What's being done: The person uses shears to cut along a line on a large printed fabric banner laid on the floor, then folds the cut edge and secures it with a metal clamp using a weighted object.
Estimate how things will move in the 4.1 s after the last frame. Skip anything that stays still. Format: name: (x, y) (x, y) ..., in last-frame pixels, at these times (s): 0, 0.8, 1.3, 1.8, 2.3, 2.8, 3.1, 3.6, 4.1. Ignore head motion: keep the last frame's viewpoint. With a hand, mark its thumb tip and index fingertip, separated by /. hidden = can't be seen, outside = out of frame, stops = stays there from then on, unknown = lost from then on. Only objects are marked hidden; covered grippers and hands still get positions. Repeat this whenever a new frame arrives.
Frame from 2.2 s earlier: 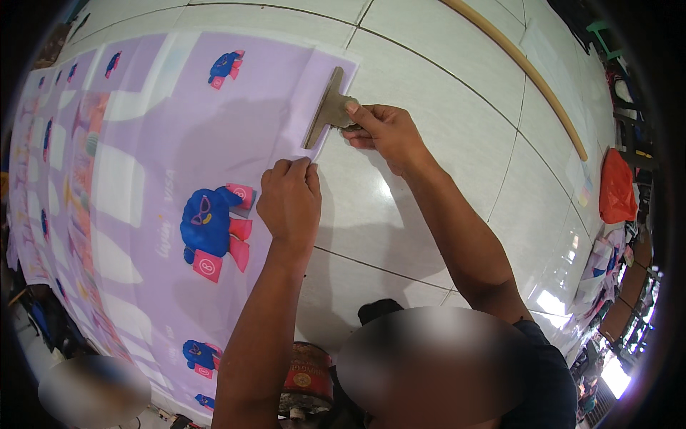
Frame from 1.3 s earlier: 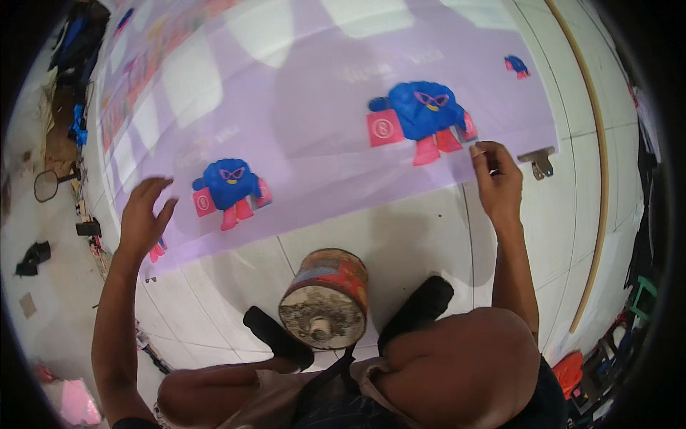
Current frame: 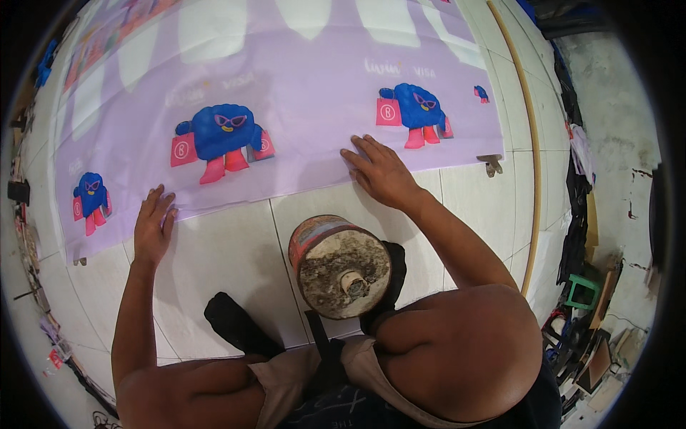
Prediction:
cement-filled red tin can: (339, 267) (339, 267) (339, 267) (339, 267) (339, 267) (324, 231) (300, 154) (296, 154) (291, 156)
lilac printed fabric banner: (279, 97) (279, 97) (280, 99) (282, 99) (254, 87) stops
left hand: (171, 212)/(171, 197) (170, 218)/(165, 212) (171, 218)/(166, 212) (169, 217)/(164, 212) (172, 222)/(165, 214) (178, 219)/(170, 211) (181, 217)/(172, 212) (171, 216)/(160, 201) (106, 226)/(99, 215)
right hand: (356, 172)/(347, 149) (355, 181)/(347, 164) (359, 181)/(353, 172) (358, 177)/(355, 173) (348, 239)/(350, 212) (331, 234)/(353, 227) (304, 154)/(320, 144) (301, 155)/(324, 134) (294, 167)/(323, 130)

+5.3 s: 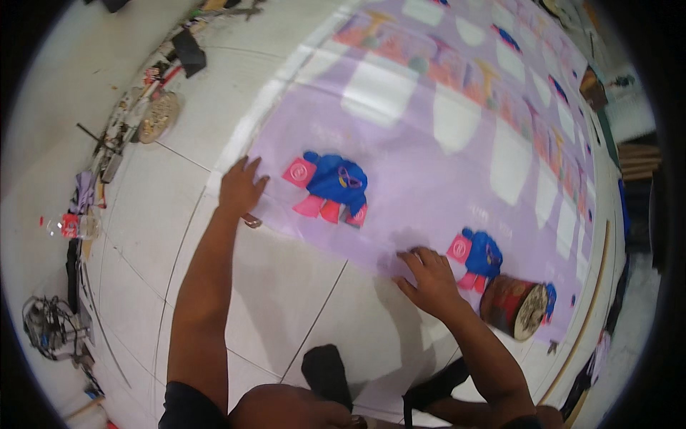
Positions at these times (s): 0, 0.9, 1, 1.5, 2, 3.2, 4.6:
wide metal bulldog clamp: (252, 221) (252, 221) (252, 221) (252, 221) (255, 215) (250, 212) (310, 303)
lilac printed fabric banner: (450, 145) (450, 145) (450, 145) (429, 126) (437, 128) (440, 165) (438, 178)
left hand: (265, 179)/(256, 158) (233, 167)/(225, 151) (218, 166)/(212, 157) (232, 178)/(220, 168) (225, 179)/(217, 193) (222, 177)/(217, 188) (225, 169)/(210, 164)
right hand: (399, 279)/(402, 256) (399, 254)/(412, 234) (399, 254)/(412, 234) (275, 261)/(285, 262) (259, 215)/(262, 221) (249, 207)/(239, 221) (409, 251)/(420, 228)

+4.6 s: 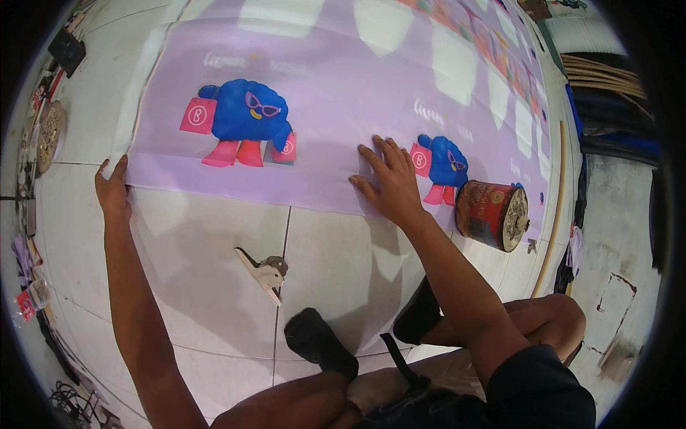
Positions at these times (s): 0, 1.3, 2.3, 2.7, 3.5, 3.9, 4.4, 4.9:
wide metal bulldog clamp: (265, 273) (266, 271) (178, 234) (182, 185) (179, 199) (177, 183) (192, 241) (169, 236)
lilac printed fabric banner: (370, 91) (334, 62) (327, 57) (327, 57) (325, 54) (325, 55) (322, 43) (321, 31)
right hand: (359, 178)/(366, 149) (274, 278)/(288, 259) (190, 236)/(200, 250) (181, 200)/(187, 212) (175, 211)/(183, 225) (173, 195)/(179, 211) (200, 242)/(218, 248) (183, 230)/(196, 246)

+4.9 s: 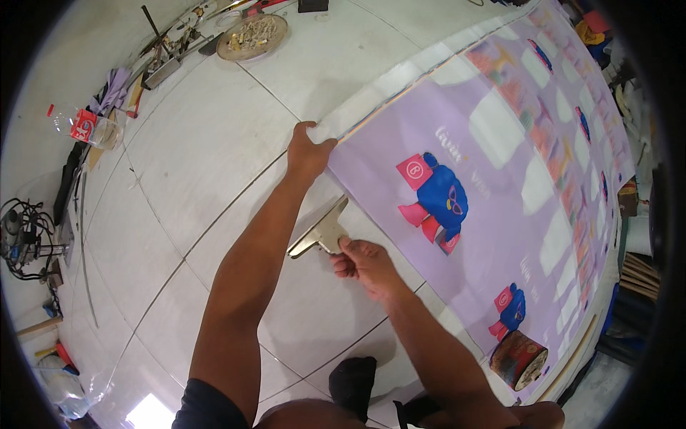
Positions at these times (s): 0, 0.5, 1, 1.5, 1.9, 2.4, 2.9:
wide metal bulldog clamp: (324, 231) (334, 196) (369, 198) (364, 189) (359, 183) (350, 186) (350, 186)
lilac printed fabric banner: (514, 177) (516, 176) (513, 180) (509, 179) (508, 177) (508, 183) (535, 204)
left hand: (334, 142)/(311, 127) (339, 141)/(316, 127) (338, 140)/(315, 126) (339, 140)/(315, 123) (342, 140)/(318, 123) (321, 138)/(292, 126) (343, 251)/(343, 235)
right hand: (341, 236)/(334, 255) (352, 207)/(337, 220) (367, 212)/(348, 213) (360, 200)/(344, 204) (356, 188)/(339, 194) (349, 269)/(356, 253) (522, 370)/(527, 354)

